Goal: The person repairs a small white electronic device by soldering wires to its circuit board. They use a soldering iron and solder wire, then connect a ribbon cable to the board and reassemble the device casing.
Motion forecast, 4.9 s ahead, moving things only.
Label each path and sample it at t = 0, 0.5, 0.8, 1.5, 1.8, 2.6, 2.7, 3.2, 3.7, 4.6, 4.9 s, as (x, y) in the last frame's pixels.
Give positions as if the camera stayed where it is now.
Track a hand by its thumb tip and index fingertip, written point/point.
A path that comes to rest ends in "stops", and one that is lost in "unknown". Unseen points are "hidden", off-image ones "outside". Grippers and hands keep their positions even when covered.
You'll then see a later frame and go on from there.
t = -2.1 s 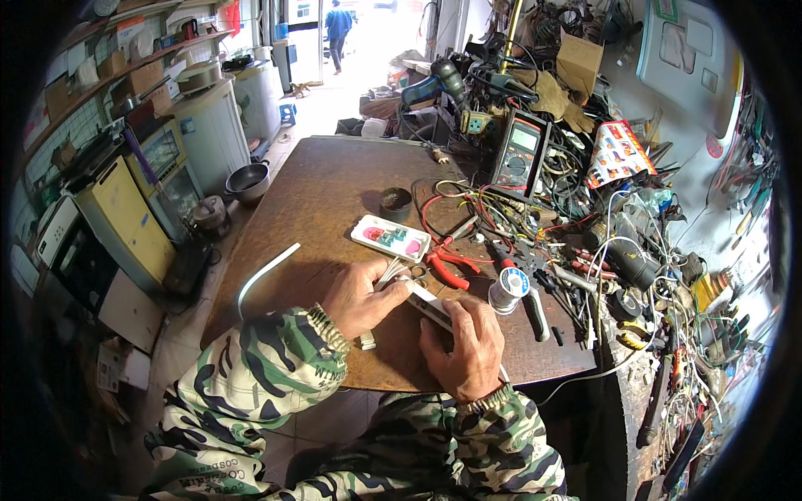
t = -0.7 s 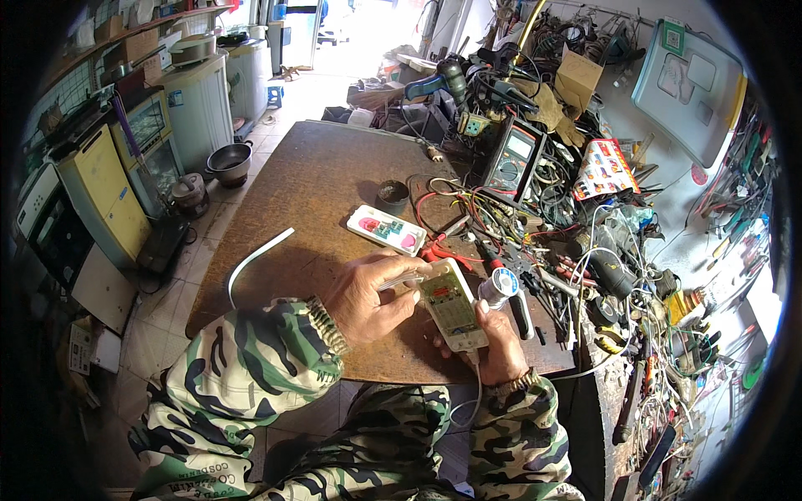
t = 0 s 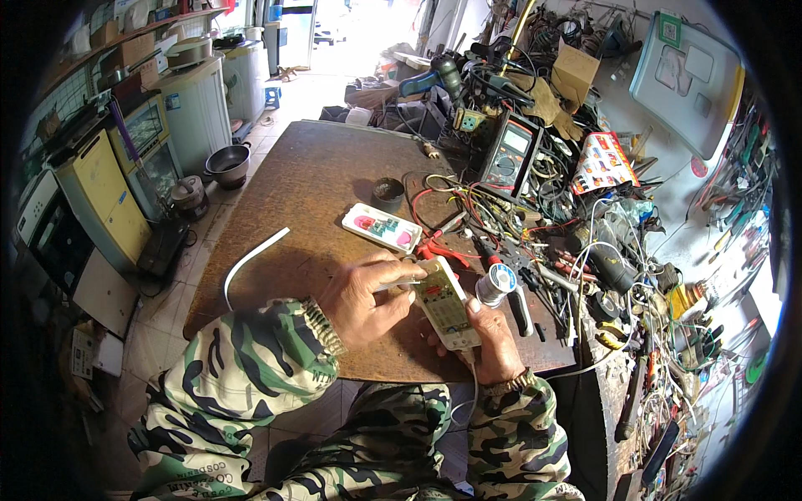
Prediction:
white plastic device casing: (446, 304) (444, 304) (448, 304) (451, 303) (452, 302) (451, 298) (451, 298) (450, 300) (446, 303) (438, 303) (424, 330)
short white ribbon cable: (395, 286) (391, 285) (390, 286) (389, 285) (392, 291) (407, 302) (407, 300) (398, 290) (390, 291) (372, 259) (361, 261)
left hand: (410, 298)/(419, 272) (411, 298)/(421, 274) (412, 295)/(414, 278) (403, 296)/(412, 275) (402, 297)/(418, 275) (407, 315)/(420, 269) (410, 314)/(422, 269) (408, 307)/(413, 276) (412, 300)/(413, 287) (389, 269)/(393, 263) (384, 264)/(387, 261)
right hand: (473, 299)/(435, 299) (473, 297)/(434, 297) (481, 296)/(436, 294) (489, 291)/(438, 293) (488, 291)/(438, 294) (485, 295)/(436, 296) (486, 296)/(436, 295) (485, 297)/(435, 298) (482, 300)/(433, 302) (434, 341)/(464, 298) (427, 361)/(441, 322)

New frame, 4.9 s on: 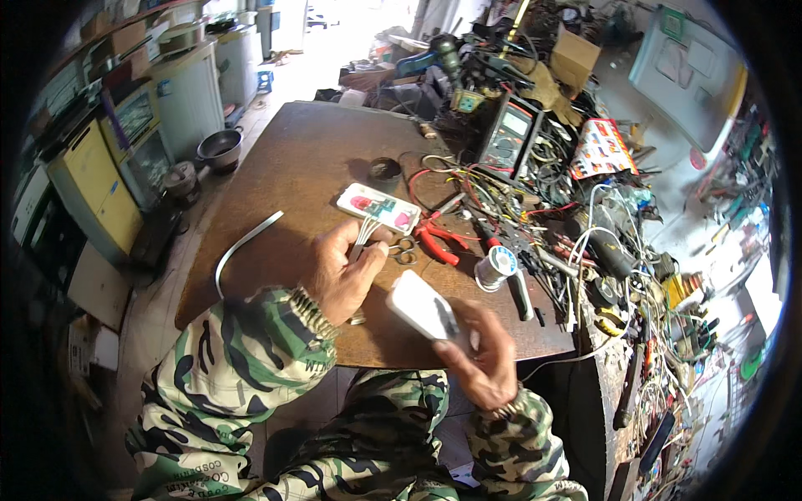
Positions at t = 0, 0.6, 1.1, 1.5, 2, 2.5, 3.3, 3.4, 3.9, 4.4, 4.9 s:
white plastic device casing: (426, 312) (456, 286) (452, 278) (437, 284) (430, 275) (434, 268) (445, 291) (442, 292) stops
short white ribbon cable: (362, 239) (388, 264) (398, 279) (392, 275) (390, 276) (391, 269) (410, 260) (408, 261) (413, 239) (402, 256) (403, 258)
green circuit board: hidden (442, 310) (445, 293) (434, 290) (432, 293) (442, 288) (447, 280) (444, 281) (436, 282) stops
left hand: (387, 243)/(389, 240) (414, 279)/(415, 267) (416, 295)/(417, 282) (414, 291)/(409, 282) (411, 295)/(406, 287) (410, 284)/(407, 276) (404, 267)/(410, 266) (402, 265)/(408, 265) (420, 245)/(416, 236) (414, 261)/(405, 257) (415, 262)/(406, 256)
right hand: (429, 344)/(444, 304) (481, 311)/(469, 292) (485, 281)/(451, 281) (459, 268)/(458, 287) (415, 315)/(450, 265) (427, 303)/(463, 271) (446, 289)/(448, 286) (442, 290)/(441, 284) (439, 294)/(434, 277) stops

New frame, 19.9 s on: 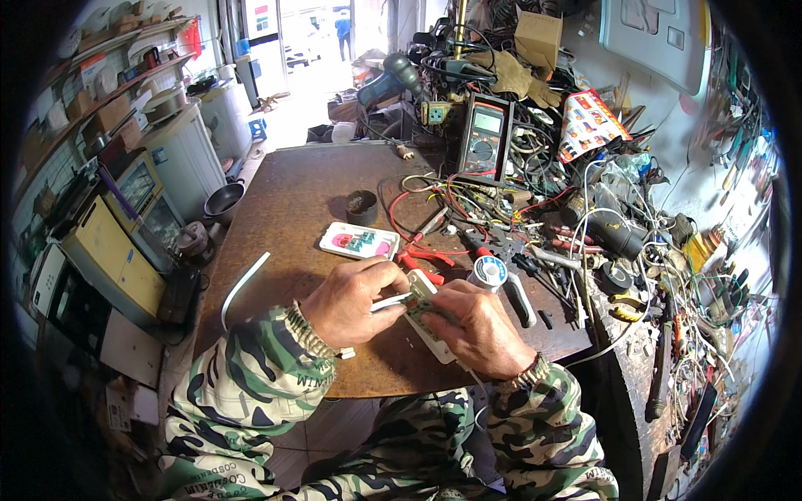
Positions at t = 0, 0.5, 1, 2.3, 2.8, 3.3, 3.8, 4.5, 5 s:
white plastic device casing: (432, 318) (435, 320) (432, 322) (427, 346) (436, 333) (434, 340) stops
short white ribbon cable: (388, 302) (382, 305) (377, 298) hidden hidden hidden (383, 363) (378, 361) (370, 360)
green circuit board: (425, 306) (426, 315) (424, 315) (411, 368) stops
left hand: (399, 303)/(399, 288) (396, 315)/(397, 297) (394, 305)/(397, 296) (377, 380)/(390, 365) (379, 376)/(391, 362) (379, 376)/(391, 361) (370, 368)/(380, 358) (372, 395)/(379, 366) (353, 380)/(357, 357)
right hand: (426, 320)/(426, 305) (430, 318)/(428, 311) (429, 316)/(425, 309) (431, 382)/(437, 354) (437, 360)/(455, 327) (443, 377)/(457, 348) (434, 386)/(437, 368) stops

